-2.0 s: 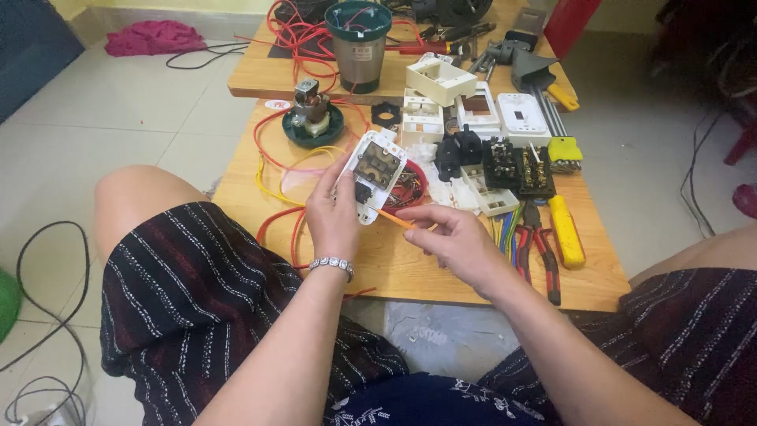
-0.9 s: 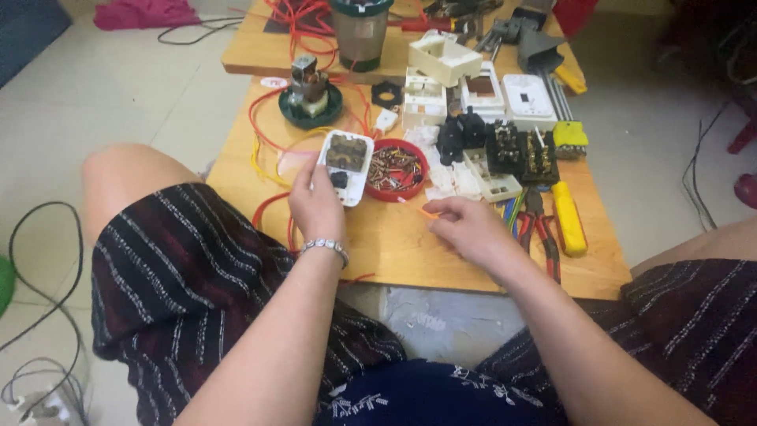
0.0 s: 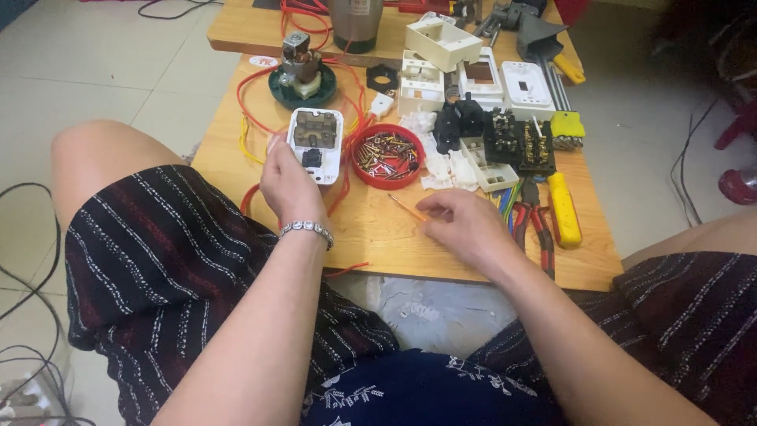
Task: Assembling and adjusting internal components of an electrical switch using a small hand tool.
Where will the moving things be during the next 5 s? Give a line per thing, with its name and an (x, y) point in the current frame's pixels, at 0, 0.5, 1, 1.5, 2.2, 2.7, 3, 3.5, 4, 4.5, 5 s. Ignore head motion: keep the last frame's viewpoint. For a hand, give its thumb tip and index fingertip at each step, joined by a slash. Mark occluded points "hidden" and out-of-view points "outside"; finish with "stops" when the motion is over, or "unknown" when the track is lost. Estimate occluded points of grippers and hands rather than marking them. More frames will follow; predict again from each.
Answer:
white switch and socket plate: (315, 144) (326, 146) (339, 149) (368, 152) (389, 159) (382, 154) (382, 156) (381, 153) stops
left hand: (284, 138)/(286, 128) (301, 136)/(305, 129) (315, 140)/(314, 137) (347, 142)/(348, 141) (376, 156)/(367, 139) (389, 166)/(375, 150) (391, 169)/(376, 152) (388, 164)/(375, 153) (385, 162)/(371, 150) (382, 162)/(374, 147) (380, 161)/(377, 146)
right hand: (426, 232)/(419, 212) (390, 279)/(382, 285) (383, 280)/(388, 280) (414, 187)/(412, 175) (403, 184)/(403, 170) (418, 170)/(419, 168) (414, 170)/(415, 166) (411, 170)/(410, 162) (404, 172)/(401, 161) (405, 175)/(402, 163) (401, 173)/(397, 158)

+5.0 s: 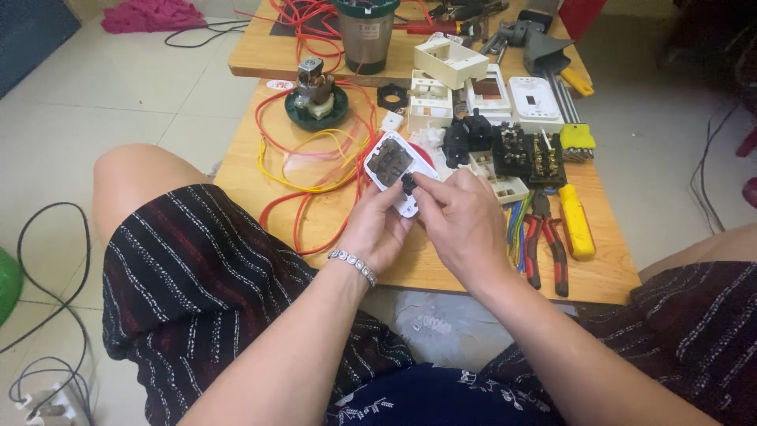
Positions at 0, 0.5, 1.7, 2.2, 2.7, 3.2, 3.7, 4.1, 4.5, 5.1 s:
white switch and socket plate: (396, 172) (396, 171) (395, 170) (376, 166) (370, 169) (383, 155) (379, 157) (382, 163) (378, 159) (404, 169)
small orange tester screwdriver: (439, 238) (439, 238) (439, 238) (439, 238) (434, 216) (427, 244) (430, 236) (426, 211) (424, 209) (457, 181)
left hand: (399, 182)/(395, 167) (399, 178)/(395, 166) (396, 177)/(393, 166) (376, 171)/(366, 153) (360, 174)/(361, 164) (384, 164)/(378, 152) (380, 167)/(372, 154) (383, 171)/(380, 162) (379, 169)/(375, 160) (410, 177)/(403, 159)
right hand: (420, 193)/(416, 178) (421, 191)/(418, 175) (426, 187)/(416, 172) (437, 204)/(443, 199) (440, 226)/(439, 219) (409, 219)/(399, 218) (403, 214)/(409, 217) (394, 219)/(398, 217) (398, 213)/(395, 221) (434, 186)/(434, 183)

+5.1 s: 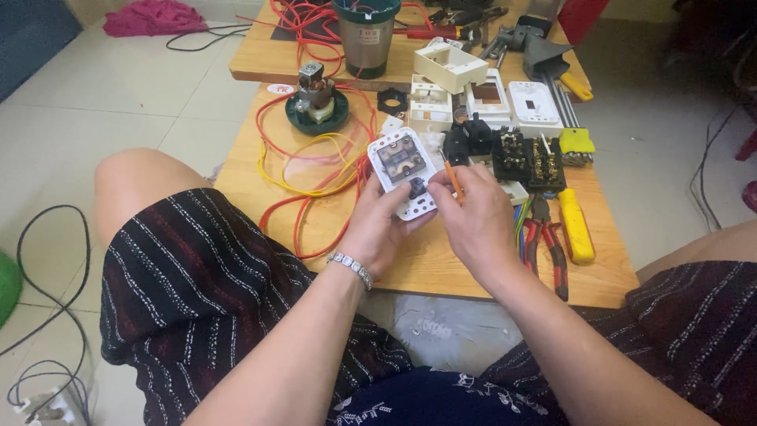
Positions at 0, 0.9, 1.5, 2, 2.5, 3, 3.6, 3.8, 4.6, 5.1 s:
white switch and socket plate: (403, 173) (411, 170) (398, 168) (400, 170) (381, 169) (385, 183) (390, 185) stops
small orange tester screwdriver: (455, 186) (458, 186) (444, 192) (446, 193) (458, 180) (424, 209) stops
left hand: (409, 181)/(402, 163) (411, 182)/(409, 166) (404, 180)/(397, 159) (404, 182)/(397, 159) (377, 170)/(371, 151) (378, 186)/(368, 154) (382, 187)/(373, 154) (382, 185)/(373, 153) (378, 189)/(368, 153) (382, 191)/(372, 157)
right hand: (433, 190)/(433, 187) (432, 191)/(435, 184) (420, 196)/(420, 181) (425, 199)/(425, 182) (451, 205)/(449, 163) (439, 214)/(430, 205) (438, 211)/(431, 203) (438, 209)/(432, 203) stops

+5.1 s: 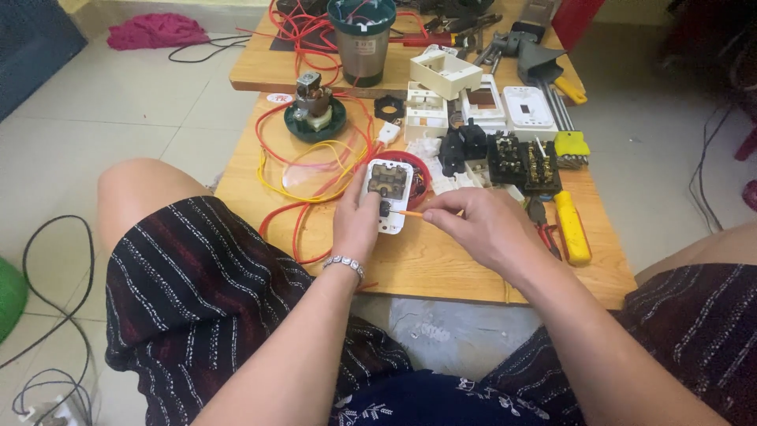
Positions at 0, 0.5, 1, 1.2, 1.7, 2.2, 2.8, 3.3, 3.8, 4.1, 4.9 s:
white switch and socket plate: (387, 194) (387, 192) (390, 194) (389, 194) (390, 194) (390, 194) (393, 192) (404, 189) stops
small orange tester screwdriver: (420, 214) (420, 211) (420, 213) (429, 217) (425, 215) (425, 212) (428, 212) (436, 208) (445, 198) stops
left hand: (377, 197)/(367, 163) (381, 196)/(369, 165) (383, 195)/(375, 165) (380, 197)/(374, 165) (378, 196)/(372, 163) (378, 196)/(372, 164) (383, 192)/(373, 162) (410, 220)/(379, 161) (412, 214)/(378, 161) (409, 210)/(376, 162) (406, 206)/(377, 162)
right hand: (436, 215)/(427, 214) (437, 215)/(429, 211) (437, 215)/(429, 212) (427, 229)/(426, 216) (438, 221)/(433, 216) (439, 214)/(436, 212) (443, 211)/(435, 214) (453, 207)/(447, 213) (466, 199)/(460, 202) stops

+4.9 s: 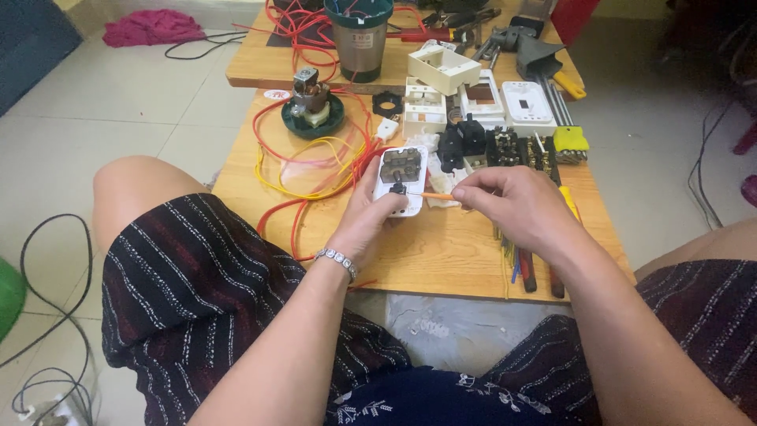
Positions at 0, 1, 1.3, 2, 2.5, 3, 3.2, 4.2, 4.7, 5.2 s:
right hand: (466, 198)/(460, 200) (462, 202)/(458, 197) (464, 202)/(458, 197) (462, 201)/(457, 204) (464, 205)/(458, 212) (465, 211)/(464, 217) (468, 208)/(469, 214) (459, 199)/(460, 194) (456, 200)/(456, 197) (458, 204)/(458, 200)

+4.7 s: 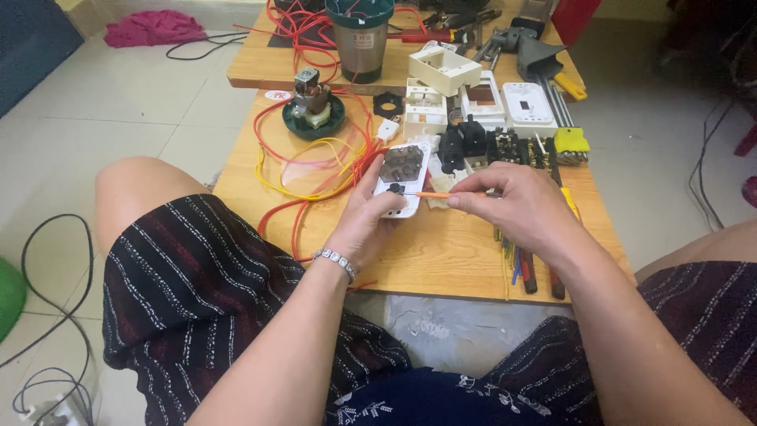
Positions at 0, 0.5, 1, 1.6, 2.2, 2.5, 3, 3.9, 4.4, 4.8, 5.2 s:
left hand: (404, 204)/(380, 155) (408, 207)/(383, 154) (407, 205)/(383, 153) (408, 208)/(382, 155) (410, 210)/(384, 156) (412, 216)/(388, 156) stops
right hand: (456, 202)/(456, 198) (457, 205)/(457, 202) (462, 203)/(462, 204) (461, 203)/(459, 202) (460, 204)/(459, 201) (460, 207)/(460, 203) (461, 210)/(460, 207) (460, 206)/(461, 228) (462, 215)/(458, 221) (466, 210)/(463, 215) (462, 213)/(458, 210)

